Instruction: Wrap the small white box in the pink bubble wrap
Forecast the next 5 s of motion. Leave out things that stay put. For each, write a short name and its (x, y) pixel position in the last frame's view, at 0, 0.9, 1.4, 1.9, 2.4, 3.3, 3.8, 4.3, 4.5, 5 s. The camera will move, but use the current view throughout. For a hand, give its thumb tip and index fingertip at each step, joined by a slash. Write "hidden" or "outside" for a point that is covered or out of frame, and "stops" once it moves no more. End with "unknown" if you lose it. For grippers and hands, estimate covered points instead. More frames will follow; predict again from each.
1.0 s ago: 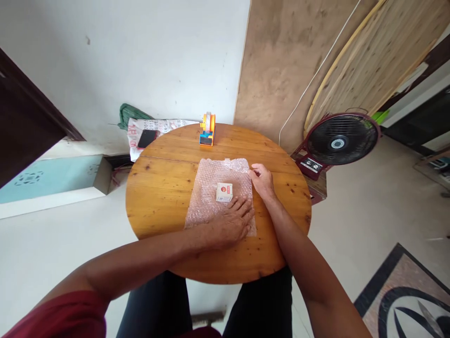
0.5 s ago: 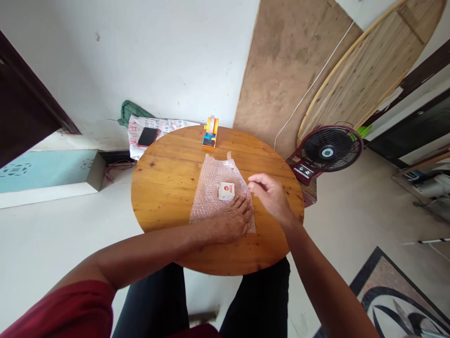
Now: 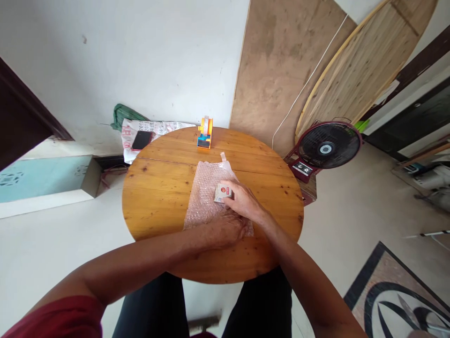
small white box with red logo: (223, 192) (273, 191) stops
right hand: (225, 198)/(219, 183) (257, 196)/(250, 189) (240, 186)/(233, 180) stops

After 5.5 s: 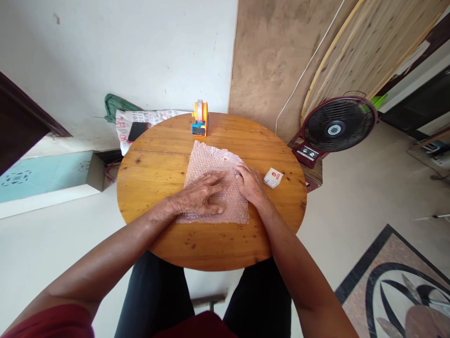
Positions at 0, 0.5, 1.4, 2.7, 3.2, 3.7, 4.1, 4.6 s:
small white box with red logo: (274, 177) (274, 177) (274, 177) (175, 199) (226, 171) (221, 181) stops
right hand: (238, 176)/(233, 169) (239, 175)/(234, 169) (243, 175)/(236, 172) (178, 210)/(177, 186) (224, 176)/(224, 167) (224, 189)/(217, 172) (223, 190)/(218, 177) (222, 193)/(215, 175)

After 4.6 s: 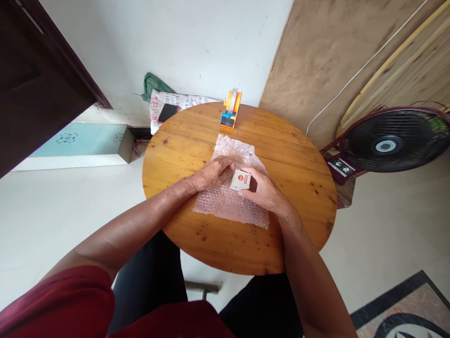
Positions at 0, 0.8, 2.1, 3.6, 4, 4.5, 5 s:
left hand: (230, 172)/(234, 171) (229, 172)/(234, 172) (231, 172)/(234, 173) (232, 171)/(234, 173) (232, 172)/(234, 173) (229, 173)/(234, 172) (223, 170)/(236, 162)

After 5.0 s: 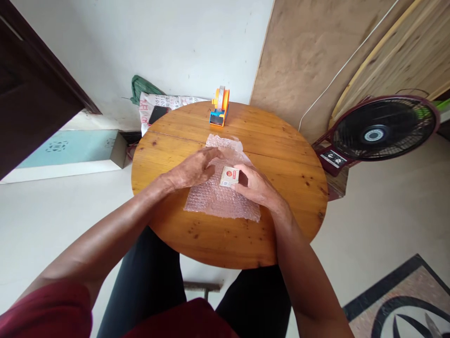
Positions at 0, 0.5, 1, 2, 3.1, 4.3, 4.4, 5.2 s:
pink bubble wrap sheet: (222, 179) (222, 179) (226, 176) (230, 168) stops
left hand: (212, 168)/(225, 159) (207, 216)/(215, 205) (222, 199)/(224, 199) (233, 173)/(229, 173) (234, 178)/(227, 177) (234, 177)/(231, 172) stops
right hand: (234, 184)/(230, 172) (234, 185)/(231, 174) (232, 185)/(230, 168) (243, 172)/(243, 175) (243, 174)/(244, 178) (243, 174)/(242, 171) (243, 175)/(241, 172) (234, 181)/(231, 179)

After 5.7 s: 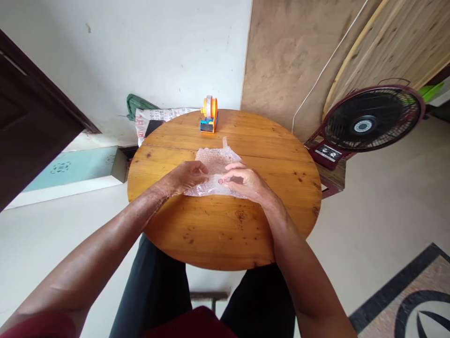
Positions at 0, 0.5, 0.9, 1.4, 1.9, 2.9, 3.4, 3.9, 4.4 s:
pink bubble wrap sheet: (216, 175) (214, 174) (217, 175) (221, 174) (223, 172) (226, 172) stops
left hand: (210, 181)/(207, 177) (207, 182)/(194, 171) (217, 185)/(204, 182) (213, 188)/(207, 186) (214, 181)/(213, 179) (220, 186)/(223, 186) (220, 187)/(227, 183) (219, 190)/(228, 183) (219, 190)/(229, 184)
right hand: (224, 183)/(221, 182) (223, 183)/(221, 182) (223, 183)/(221, 182) (223, 182)/(221, 183) (222, 182)/(221, 182) (226, 184)/(223, 184) (236, 180)/(233, 172) (240, 178)/(244, 183) (236, 181)/(242, 186)

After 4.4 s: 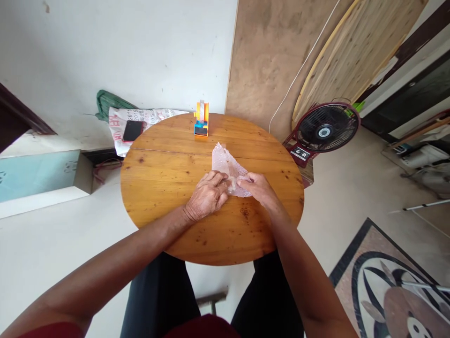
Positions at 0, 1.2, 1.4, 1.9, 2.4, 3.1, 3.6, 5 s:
left hand: (226, 191)/(233, 184) (226, 192)/(233, 185) (222, 192)/(230, 182) (217, 188)/(225, 176) (231, 183)/(219, 187) (228, 183)/(218, 185) (226, 184)/(225, 175) (226, 183)/(229, 178)
right hand: (238, 182)/(243, 186) (230, 175)/(233, 159) (230, 175)/(231, 161) (233, 179)/(229, 163) (234, 184)/(227, 160) (237, 177)/(222, 162) (228, 164)/(235, 169) (230, 161)/(233, 156)

